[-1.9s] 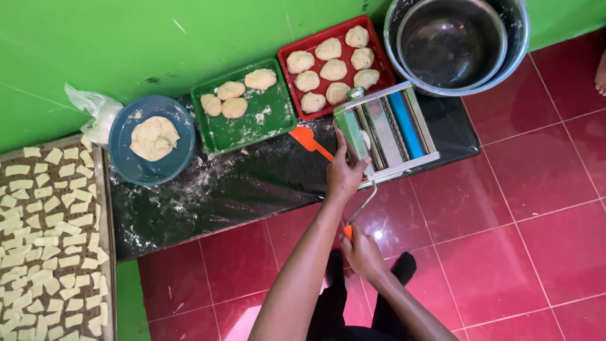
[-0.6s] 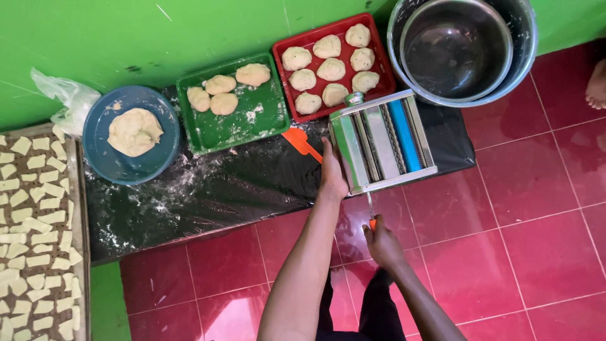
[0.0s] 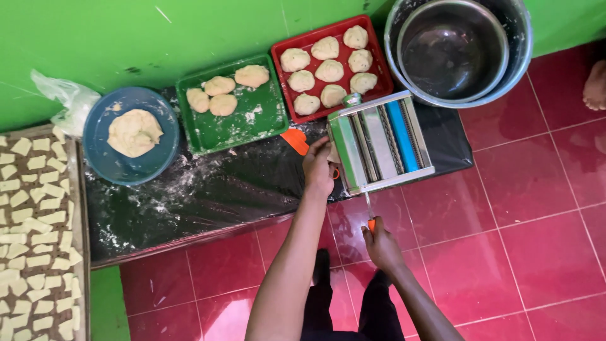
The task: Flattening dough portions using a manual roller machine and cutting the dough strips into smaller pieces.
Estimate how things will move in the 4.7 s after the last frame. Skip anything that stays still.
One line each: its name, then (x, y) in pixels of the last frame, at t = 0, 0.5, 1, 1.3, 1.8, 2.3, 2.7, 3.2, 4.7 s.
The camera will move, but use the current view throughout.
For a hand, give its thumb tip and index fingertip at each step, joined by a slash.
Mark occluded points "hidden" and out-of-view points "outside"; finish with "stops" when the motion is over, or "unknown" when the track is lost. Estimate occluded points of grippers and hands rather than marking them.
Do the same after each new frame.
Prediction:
flattened dough piece: (334, 152) (327, 159) (298, 176) (290, 180) (283, 181) (289, 176) (273, 188) (273, 187) (248, 191)
left hand: (328, 144)/(326, 138) (313, 156)/(309, 147) (250, 185)/(247, 178) (236, 192)/(232, 186) (238, 193)/(234, 184) (229, 188)/(227, 180) (217, 201)/(214, 193) (220, 208)/(217, 196) (226, 197)/(226, 195)
right hand: (364, 228)/(374, 222) (365, 228)/(375, 221) (369, 230)/(377, 223) (364, 230)/(380, 215) (330, 182)/(335, 179) (339, 164)/(336, 165) (322, 170)/(324, 178) (322, 167)/(324, 167) (270, 185)/(271, 179)

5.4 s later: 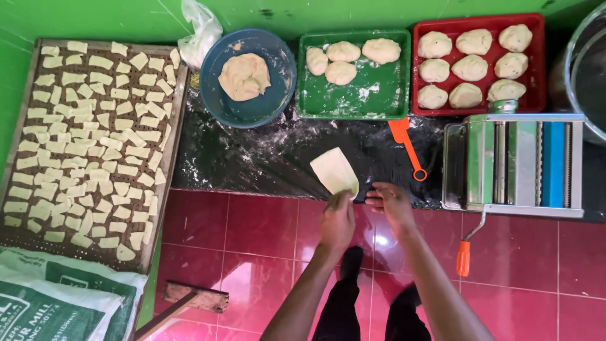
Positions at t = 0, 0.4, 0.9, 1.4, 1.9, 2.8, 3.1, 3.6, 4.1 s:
flattened dough piece: (334, 171) (333, 163) (334, 164) (339, 170) (394, 196) (479, 201) (476, 195) (490, 176) (485, 172)
roller machine crank with orange handle: (464, 251) (464, 251) (464, 251) (464, 251) (464, 251) (464, 251) (464, 251) (453, 258) (438, 249)
left hand: (349, 200)/(351, 193) (332, 171)/(332, 164) (321, 160)/(317, 148) (336, 166)/(333, 162) (384, 183)/(389, 181) (446, 191)/(446, 185) (475, 195)/(464, 179) (495, 181)/(488, 158) (492, 179)/(480, 159)
right hand: (382, 189)/(373, 183) (386, 195)/(378, 191) (387, 194)/(378, 192) (379, 201)/(372, 196) (419, 190)/(404, 184) (522, 210)/(510, 197) (509, 205)/(501, 195) (460, 260)/(474, 257) (437, 259)/(446, 252)

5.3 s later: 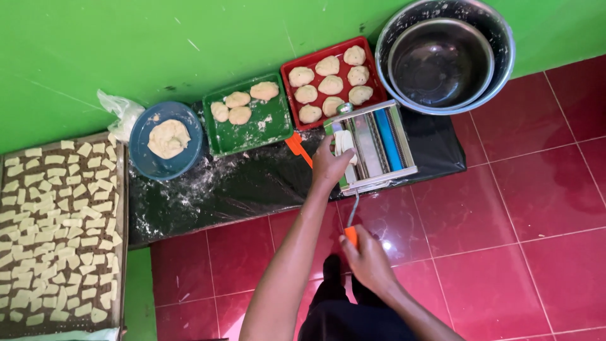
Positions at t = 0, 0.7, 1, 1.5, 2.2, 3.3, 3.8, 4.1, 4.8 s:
roller machine crank with orange handle: (350, 233) (400, 216) (390, 214) (354, 223) (331, 232) (389, 211) (357, 218) (331, 223) (347, 228)
left hand: (353, 150)/(339, 137) (353, 169)/(333, 135) (351, 172)/(333, 138) (349, 172)/(333, 138) stops
right hand: (342, 238)/(349, 242) (395, 220)/(405, 218) (386, 217)/(395, 217) (352, 229)/(359, 221) (323, 239)/(332, 238) (384, 214)/(393, 212) (352, 224)/(361, 215) (327, 230)/(332, 223) (339, 233)/(344, 229)

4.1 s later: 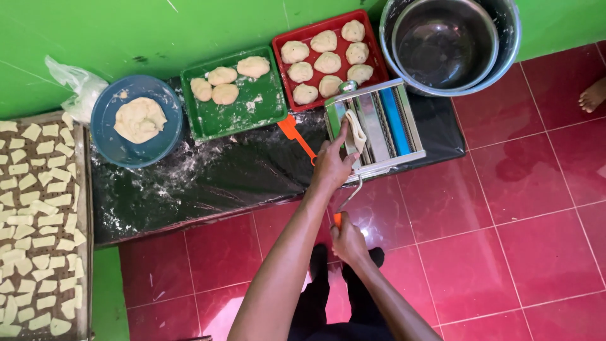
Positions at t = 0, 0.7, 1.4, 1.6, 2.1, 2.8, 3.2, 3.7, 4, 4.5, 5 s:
roller machine crank with orange handle: (338, 218) (365, 226) (413, 203) (398, 202) (355, 210) (333, 225) (377, 218) (414, 201) (390, 201) (346, 213) (332, 226)
left hand: (358, 158)/(345, 120) (358, 160)/(347, 122) (358, 159)/(347, 120) (359, 157)/(347, 117) (358, 155)/(344, 115) (356, 156)/(342, 116) (357, 155)/(343, 116) (359, 157)/(346, 117) (358, 155)/(345, 115) (358, 155)/(344, 116) (313, 130)/(332, 126)
right hand: (335, 226)/(339, 218) (357, 232)/(362, 227) (406, 208)/(417, 205) (393, 206)/(403, 203) (350, 216)/(360, 207) (328, 230)/(334, 231) (372, 224)/(378, 219) (408, 205)/(419, 202) (387, 204)/(397, 201) (342, 220)/(351, 210) (325, 231)/(333, 235)

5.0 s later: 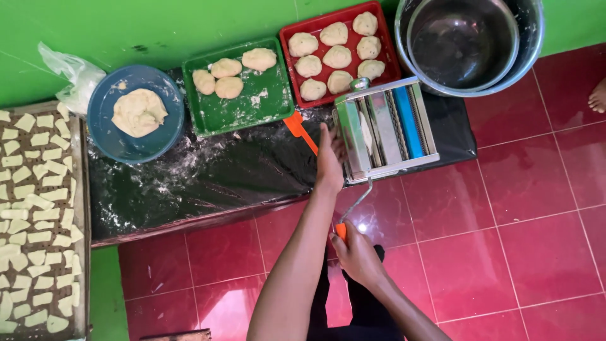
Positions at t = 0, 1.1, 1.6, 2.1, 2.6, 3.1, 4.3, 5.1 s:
flattened dough piece: (365, 133) (367, 137) (355, 141) (344, 145) (333, 149) (300, 165) (268, 180) (274, 177)
roller machine crank with orange handle: (341, 229) (427, 215) (380, 215) (339, 230) (356, 242) (361, 239) hidden (356, 226)
left hand: (322, 129)/(340, 124) (322, 126)/(363, 130) (321, 125)/(355, 124) (324, 123)/(359, 123) (332, 137)/(334, 137) (285, 152)/(286, 151) (239, 177)/(247, 176) (242, 188)/(238, 184)
right hand: (334, 235)/(341, 238) (419, 218)/(428, 214) (372, 219)/(384, 209) (332, 236)/(346, 216) (340, 245)/(352, 250) (347, 245)/(355, 247) (289, 168)/(299, 163) (302, 163)/(306, 162)

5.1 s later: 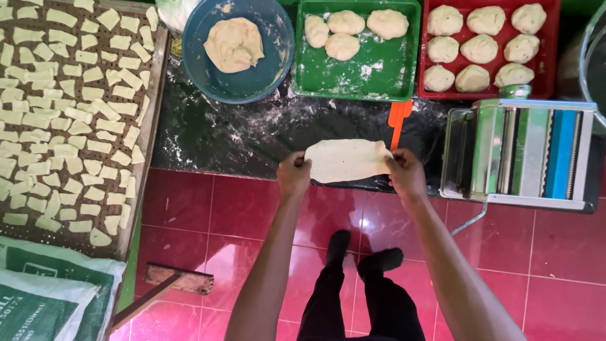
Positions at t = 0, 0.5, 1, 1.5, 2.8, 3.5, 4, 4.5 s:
flattened dough piece: (347, 160) (347, 159) (346, 158) (350, 158) (352, 151) (352, 149) (357, 154) (395, 153)
roller machine crank with orange handle: (459, 229) (459, 229) (459, 229) (459, 229) (459, 229) (459, 229) (459, 229) outside
left hand: (309, 160)/(305, 153) (310, 163)/(305, 155) (310, 165)/(305, 156) (313, 174)/(312, 158) (309, 146)/(306, 148) (321, 153)/(309, 149) (331, 153)/(323, 154) (388, 148)/(383, 141)
right hand: (385, 157)/(388, 156) (393, 155)/(391, 141) (384, 143)/(393, 139) (394, 160)/(395, 147) (395, 145)/(395, 141) (395, 145)/(394, 138) (418, 204)/(415, 195) (445, 250)/(458, 251)

